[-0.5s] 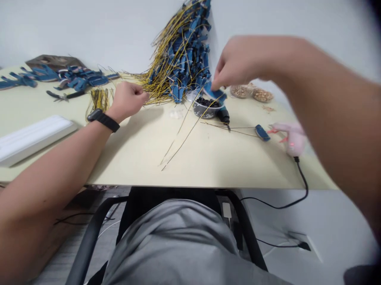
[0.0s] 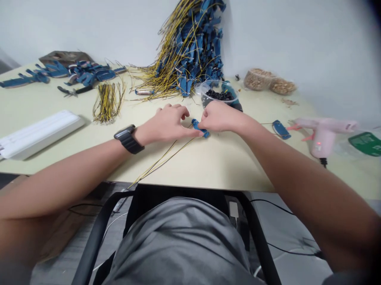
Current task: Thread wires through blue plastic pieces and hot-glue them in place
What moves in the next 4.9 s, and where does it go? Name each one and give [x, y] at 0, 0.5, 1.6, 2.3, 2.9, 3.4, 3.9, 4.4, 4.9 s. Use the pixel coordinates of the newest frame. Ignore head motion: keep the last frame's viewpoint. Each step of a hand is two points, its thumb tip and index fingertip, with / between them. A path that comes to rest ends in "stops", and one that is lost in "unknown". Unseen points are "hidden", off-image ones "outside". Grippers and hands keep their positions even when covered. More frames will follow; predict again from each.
blue plastic piece with two wires: [201, 128] [200, 129] [202, 128] [202, 128] [174, 15] outside outside outside outside
left hand: [204, 135]/[188, 122] [203, 139]/[194, 125] [206, 144]/[203, 120] [202, 144]/[202, 121] [181, 31]/[171, 15] unknown
right hand: [203, 129]/[205, 130] [201, 127]/[205, 129] [205, 141]/[210, 140] [199, 142]/[207, 141] [194, 137]/[198, 139] [192, 146]/[198, 144] [191, 145]/[196, 149] [193, 141]/[198, 145] [192, 141]/[197, 144]

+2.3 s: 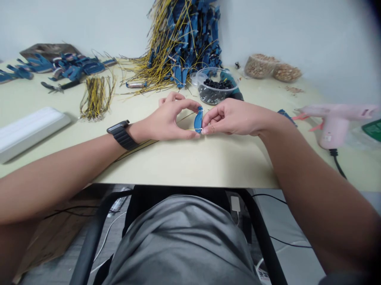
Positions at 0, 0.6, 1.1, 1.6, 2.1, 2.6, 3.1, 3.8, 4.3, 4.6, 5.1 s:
blue plastic piece with two wires: [199, 120] outside outside outside outside outside outside outside outside outside outside
left hand: [199, 138]/[200, 113] [169, 2]/outside unknown
right hand: [196, 136]/[205, 134] [190, 130]/[195, 133] [189, 141]/[195, 138] [188, 140]/[194, 143] [189, 135]/[196, 139] [188, 135]/[194, 138] [187, 134]/[194, 137] [197, 107]/[200, 115] [191, 110]/[199, 118] [184, 116]/[197, 122] [177, 121]/[190, 128]

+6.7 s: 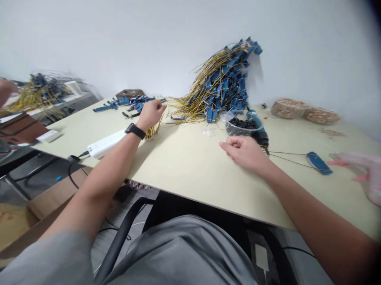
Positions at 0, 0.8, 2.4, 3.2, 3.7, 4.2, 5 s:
bunch of blue plastic pieces: hidden hidden [138, 100] [176, 98] [191, 120] stops
left hand: [163, 107]/[159, 112] [121, 112]/[126, 109] [147, 105]/[138, 103] [175, 100]/[183, 96] [161, 101]/[156, 90] unknown
right hand: [219, 143]/[234, 152] [219, 145]/[234, 154] [224, 154]/[242, 167] [218, 147]/[238, 160] [214, 145]/[238, 158] [215, 149]/[237, 161] [212, 145]/[237, 158]

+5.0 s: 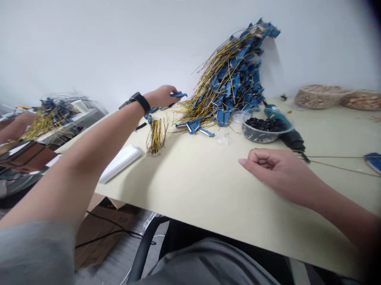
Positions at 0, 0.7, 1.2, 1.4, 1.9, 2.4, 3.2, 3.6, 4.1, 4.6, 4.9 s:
blue plastic piece: [178, 95] [206, 124] stops
blue plastic piece: hidden hidden hidden [169, 106] [227, 156] [227, 156] [225, 153] [225, 151] [228, 157] stops
thin yellow-black wire: hidden hidden hidden hidden hidden hidden [212, 143] [213, 151] [215, 153] stops
right hand: [231, 160]/[267, 174] [229, 163]/[263, 175] [228, 161]/[263, 174] [230, 161]/[261, 172] [233, 159]/[258, 170] [238, 158]/[258, 168] [224, 167]/[220, 138] [222, 166]/[219, 137] [224, 155]/[229, 156] [227, 150]/[232, 151] [227, 150]/[232, 151]

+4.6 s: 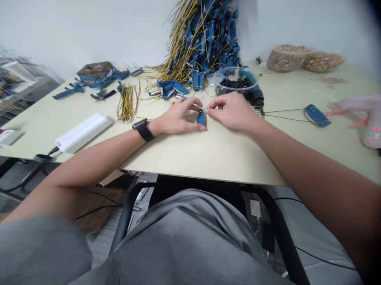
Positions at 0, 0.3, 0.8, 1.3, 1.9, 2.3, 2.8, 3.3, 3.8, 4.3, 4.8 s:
left hand: [205, 132]/[201, 110] [207, 136]/[202, 113] [206, 135]/[201, 116] [205, 135]/[201, 113] [207, 136]/[200, 115] [205, 135]/[199, 116] [205, 136]/[201, 114] [202, 135]/[200, 115] stops
right hand: [200, 112]/[205, 113] [200, 112]/[205, 114] [203, 114]/[204, 116] [204, 115]/[202, 120] [204, 111]/[201, 119] [205, 113]/[203, 119] [206, 113]/[204, 120] stops

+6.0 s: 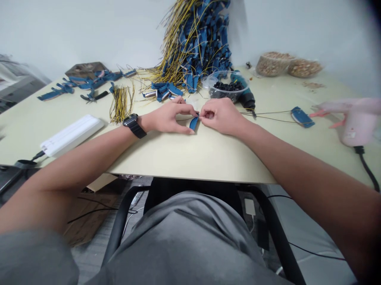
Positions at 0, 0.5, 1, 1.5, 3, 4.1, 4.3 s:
thin yellow-black wire: [183, 120] [183, 120] [183, 119] [183, 119] [161, 121] stops
left hand: [194, 138]/[195, 120] [194, 137]/[193, 122] [196, 138]/[196, 117] [194, 138]/[194, 119] [136, 116]/[130, 111] unknown
right hand: [203, 118]/[202, 122] [200, 118]/[199, 125] [201, 117]/[201, 125] [201, 117]/[201, 125] [202, 115]/[199, 119] [204, 112]/[198, 115] [196, 110]/[201, 112]

